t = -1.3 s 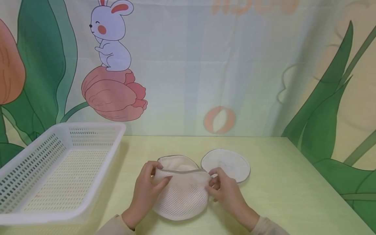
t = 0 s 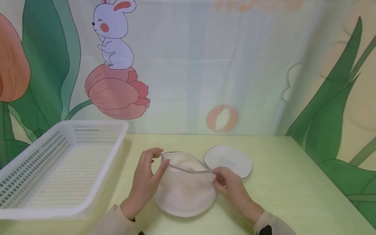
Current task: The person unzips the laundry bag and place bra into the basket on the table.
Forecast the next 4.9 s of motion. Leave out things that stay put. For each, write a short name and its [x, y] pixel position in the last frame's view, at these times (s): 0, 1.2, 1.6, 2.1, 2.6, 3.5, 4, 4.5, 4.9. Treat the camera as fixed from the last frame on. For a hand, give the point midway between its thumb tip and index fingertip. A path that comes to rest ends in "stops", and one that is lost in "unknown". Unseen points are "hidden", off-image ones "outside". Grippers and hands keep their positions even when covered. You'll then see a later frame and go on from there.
white mesh laundry bag: [185, 187] [186, 191] [185, 193] [186, 194] stops
left hand: [168, 153] [185, 164] [184, 170] [183, 171] [180, 173] [179, 175] [180, 175] stops

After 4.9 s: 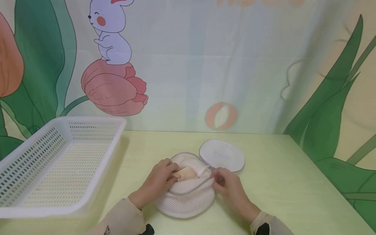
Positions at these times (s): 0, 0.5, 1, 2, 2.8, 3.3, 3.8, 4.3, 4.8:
beige bra: [186, 174] [189, 169] [187, 166] [186, 161] [185, 153] [190, 147] [193, 150] [191, 143] [191, 143]
left hand: [180, 171] [178, 166] [174, 161] [170, 153] [169, 147] [174, 142] [177, 142] [175, 136] [174, 131]

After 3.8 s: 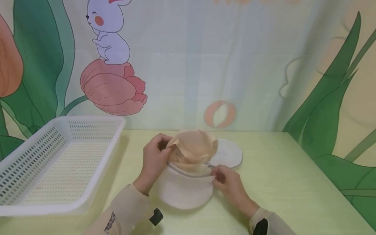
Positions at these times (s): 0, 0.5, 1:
left hand: [175, 140] [174, 134] [173, 130]

